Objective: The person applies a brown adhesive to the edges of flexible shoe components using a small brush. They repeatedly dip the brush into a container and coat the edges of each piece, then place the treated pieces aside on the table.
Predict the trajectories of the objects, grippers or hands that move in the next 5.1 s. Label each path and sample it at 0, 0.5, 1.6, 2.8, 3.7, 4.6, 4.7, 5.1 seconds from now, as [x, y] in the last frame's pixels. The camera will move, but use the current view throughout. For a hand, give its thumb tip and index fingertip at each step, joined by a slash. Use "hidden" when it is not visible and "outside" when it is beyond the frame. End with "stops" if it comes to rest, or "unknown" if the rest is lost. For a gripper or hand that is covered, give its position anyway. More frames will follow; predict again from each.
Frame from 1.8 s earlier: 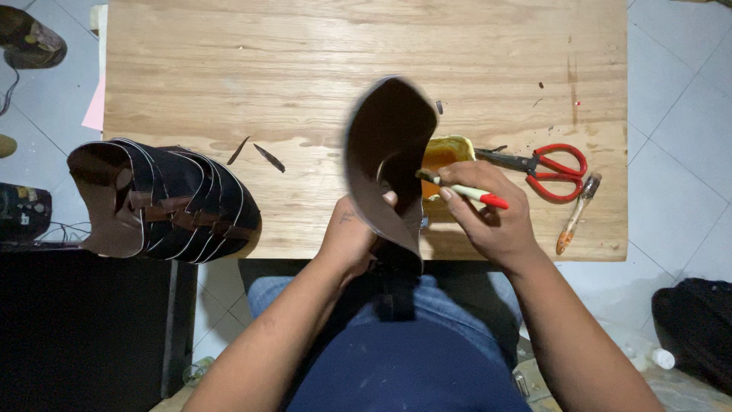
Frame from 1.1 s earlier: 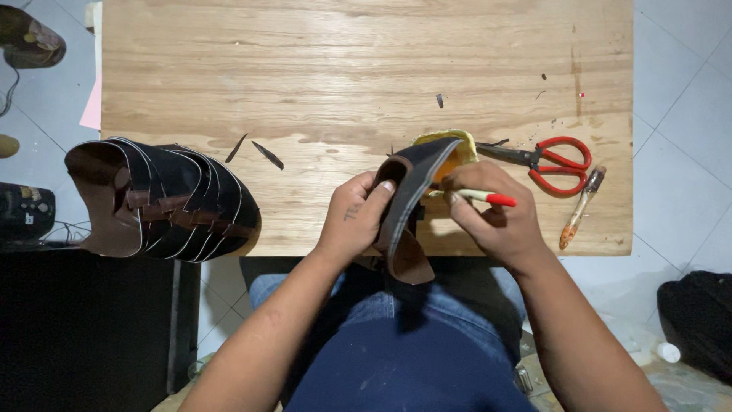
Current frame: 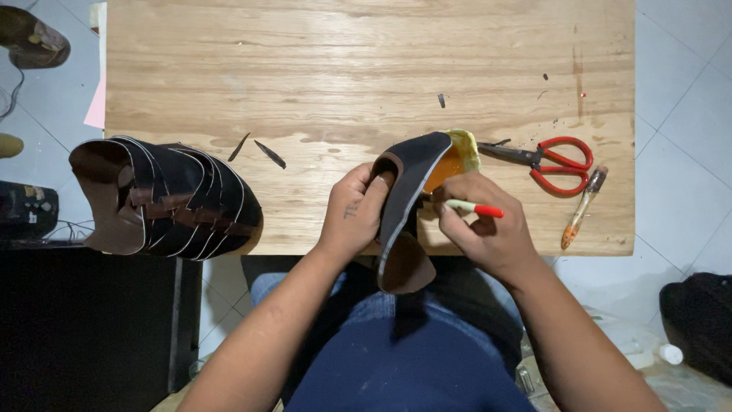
black leather shoe upper with brown lining: [404, 204] [406, 202] [357, 189] [436, 195] [404, 207] [425, 217] [430, 218] [419, 205]
small brush with cream handle and red tip: [462, 205] [461, 207] [488, 178] [487, 195] [477, 187] [488, 198] [488, 202] [477, 201]
left hand: [390, 174]/[400, 175] [383, 177]/[394, 179] [381, 183]/[385, 176] [400, 173]/[406, 163] [397, 172]/[406, 166] [398, 176]/[400, 166] stops
right hand: [444, 210]/[445, 197] [438, 213]/[438, 192] [473, 188]/[476, 176] [454, 196]/[455, 171] [461, 191]/[462, 176] [456, 200]/[456, 181] [452, 207]/[450, 185] [452, 207]/[451, 191]

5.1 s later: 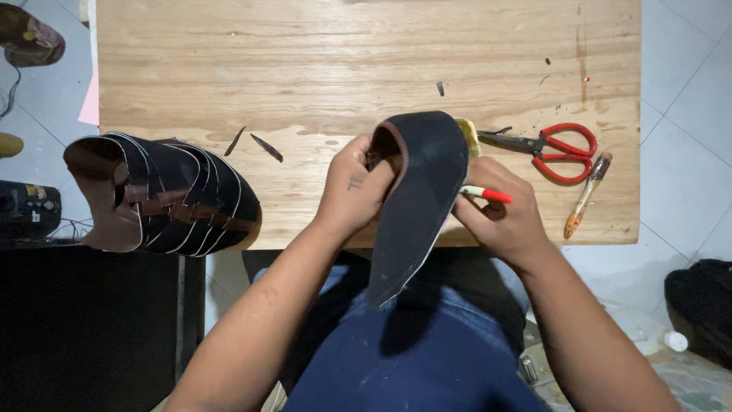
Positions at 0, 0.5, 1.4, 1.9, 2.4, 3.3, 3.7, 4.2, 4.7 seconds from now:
black leather shoe upper with brown lining: [419, 197] [345, 159] [397, 166] [414, 177] [393, 166] [341, 175] [348, 191] [382, 185] [387, 183]
small brush with cream handle and red tip: [478, 191] [460, 155] [476, 154] [480, 148] [468, 152] [477, 150] [478, 154] [481, 152] [510, 158]
left hand: [397, 158]/[399, 153] [368, 90]/[373, 96] [406, 134]/[400, 131] [402, 129]/[402, 119] [403, 137]/[401, 133] [362, 135]/[363, 112] [385, 196]/[377, 139] [378, 169]/[375, 150] [400, 163]/[405, 161]
right hand: [453, 198]/[451, 182] [451, 165]/[454, 154] [450, 157]/[453, 148] [447, 153]/[451, 136] [443, 159]/[444, 148] [458, 153]/[464, 142] [462, 158]/[466, 144] [466, 156]/[474, 144] [489, 162]/[487, 154]

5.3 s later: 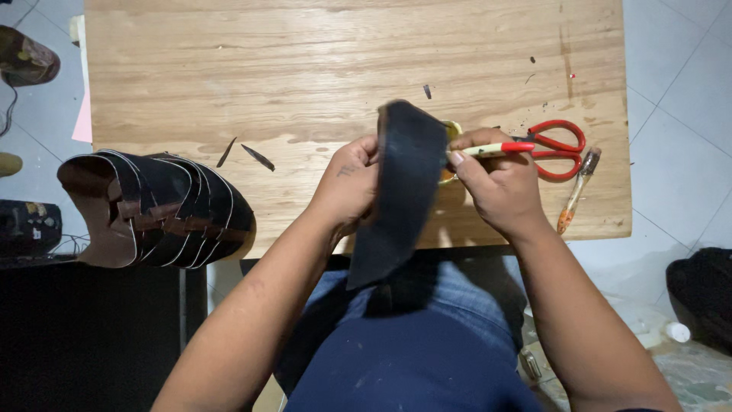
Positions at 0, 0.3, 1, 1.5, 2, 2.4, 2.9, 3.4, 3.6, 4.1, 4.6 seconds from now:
black leather shoe upper with brown lining: [403, 189] [374, 179] [373, 190] [366, 182] [372, 194] [312, 185] [386, 187] [372, 170] [375, 172] [379, 179] [348, 168]
small brush with cream handle and red tip: [486, 150] [476, 166] [473, 165] [479, 169] [487, 163] [501, 184] [484, 146] [491, 152] [478, 161] [481, 169] [487, 151]
left hand: [404, 153]/[409, 150] [386, 159]/[393, 153] [387, 185]/[391, 168] [381, 172]/[379, 155] [339, 182]/[334, 159] [321, 154]/[330, 153] [423, 195]/[415, 190] [381, 186]/[387, 168] [390, 192]/[395, 171] [391, 199]/[397, 176] [382, 192]/[384, 182]
right hand: [456, 157]/[455, 149] [459, 172]/[458, 165] [455, 166]/[456, 160] [464, 172]/[463, 165] [473, 166]/[475, 153] [484, 186]/[483, 171] [437, 178]/[473, 132] [492, 155]/[481, 140] [478, 166]/[471, 152] [468, 172]/[463, 162] [476, 157]/[473, 147]

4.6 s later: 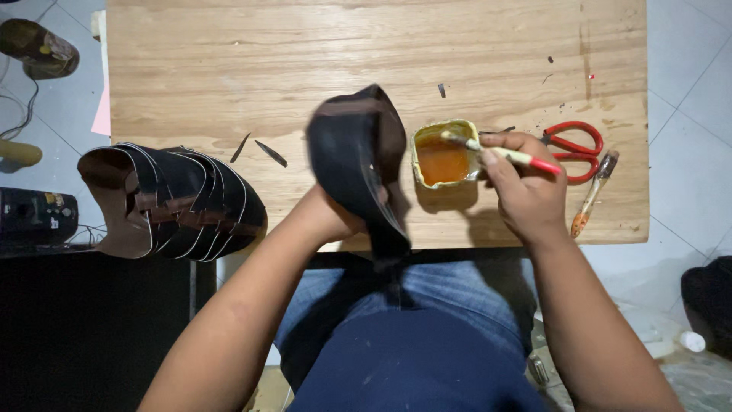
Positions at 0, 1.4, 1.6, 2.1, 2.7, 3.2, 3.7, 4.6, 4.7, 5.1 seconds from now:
black leather shoe upper with brown lining: [360, 166] [392, 170] [393, 173] [388, 173] [390, 152] [379, 143] [368, 155] [356, 205] [356, 203] [362, 217]
small brush with cream handle and red tip: [501, 152] [501, 156] [498, 154] [500, 159] [494, 174] [488, 183] [500, 174] [506, 161] [500, 161] [481, 162]
left hand: [394, 191]/[396, 181] [405, 170]/[416, 153] [412, 177]/[403, 174] [410, 175]/[415, 163] [393, 148]/[397, 125] [392, 146]/[392, 120] [391, 161]/[405, 151] [397, 185]/[406, 187] [394, 183]/[404, 199] [406, 198]/[414, 198]
right hand: [489, 158]/[487, 148] [485, 151]/[484, 144] [482, 154]/[484, 146] [483, 160]/[486, 155] [485, 176]/[483, 169] [472, 185]/[475, 177] [487, 179]/[490, 167] [495, 163]/[497, 152] [489, 166]/[489, 153] [461, 170]/[466, 157]

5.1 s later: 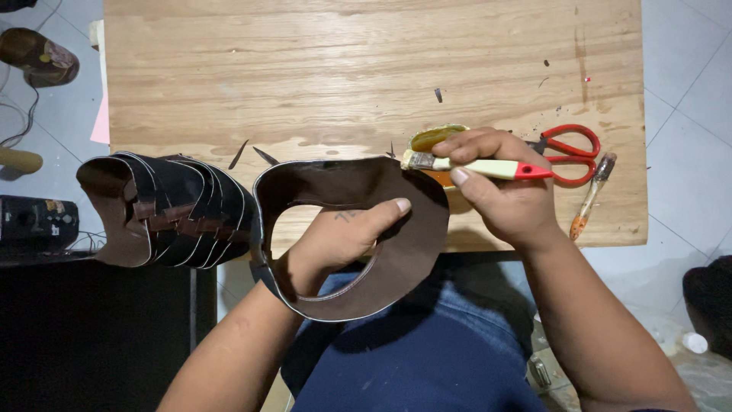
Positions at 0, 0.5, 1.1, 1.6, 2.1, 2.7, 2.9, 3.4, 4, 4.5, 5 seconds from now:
black leather shoe upper with brown lining: [360, 223] [347, 225] [347, 241] [358, 242] [356, 229] [378, 245] [379, 245] [377, 236] [383, 225] [383, 236] [382, 234]
small brush with cream handle and red tip: [478, 167] [491, 175] [497, 167] [495, 156] [494, 167] [508, 165] [498, 170] [499, 181] [496, 181] [496, 166] [495, 183]
left hand: [404, 203]/[411, 203] [391, 192]/[399, 186] [378, 198]/[404, 200] [371, 181]/[383, 163] [371, 187]/[392, 178] [396, 208]/[414, 192] [397, 208]/[413, 181] [393, 199]/[409, 178] [394, 185]/[415, 177] [405, 195]/[417, 175] [397, 193]/[412, 181]
right hand: [458, 175]/[462, 162] [471, 181]/[475, 173] [482, 166]/[486, 158] [480, 161]/[479, 149] [473, 177]/[481, 164] [491, 165]/[494, 157] [480, 172]/[483, 165] [483, 182]/[487, 176] [483, 184]/[488, 177] [477, 168]/[481, 159] [477, 184]/[482, 180]

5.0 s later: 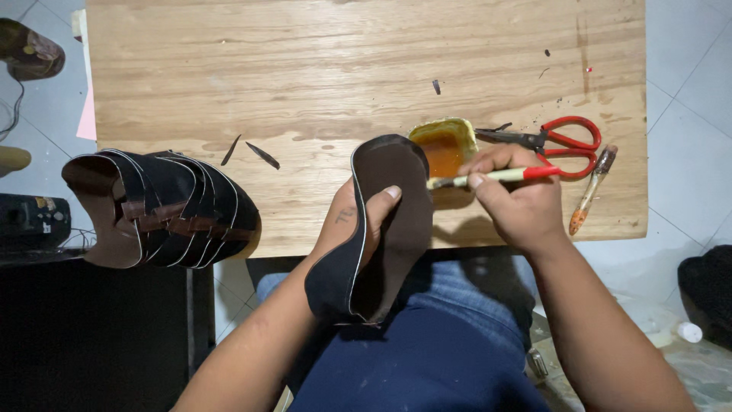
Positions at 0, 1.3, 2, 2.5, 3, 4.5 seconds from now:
black leather shoe upper with brown lining: [380, 231] [380, 219] [374, 204] [365, 204] [381, 200] [378, 182]
small brush with cream handle and red tip: [494, 177] [490, 180] [490, 191] [474, 152] [495, 169] [491, 177]
left hand: [395, 189]/[410, 176] [397, 206]/[405, 188] [394, 193]/[400, 184] [377, 208]/[377, 173] [355, 184]/[363, 164] [394, 176]/[399, 170]
right hand: [476, 179]/[481, 174] [465, 182]/[471, 180] [465, 193]/[471, 187] [457, 160]/[466, 148] [479, 173]/[480, 167] [463, 180]/[470, 172]

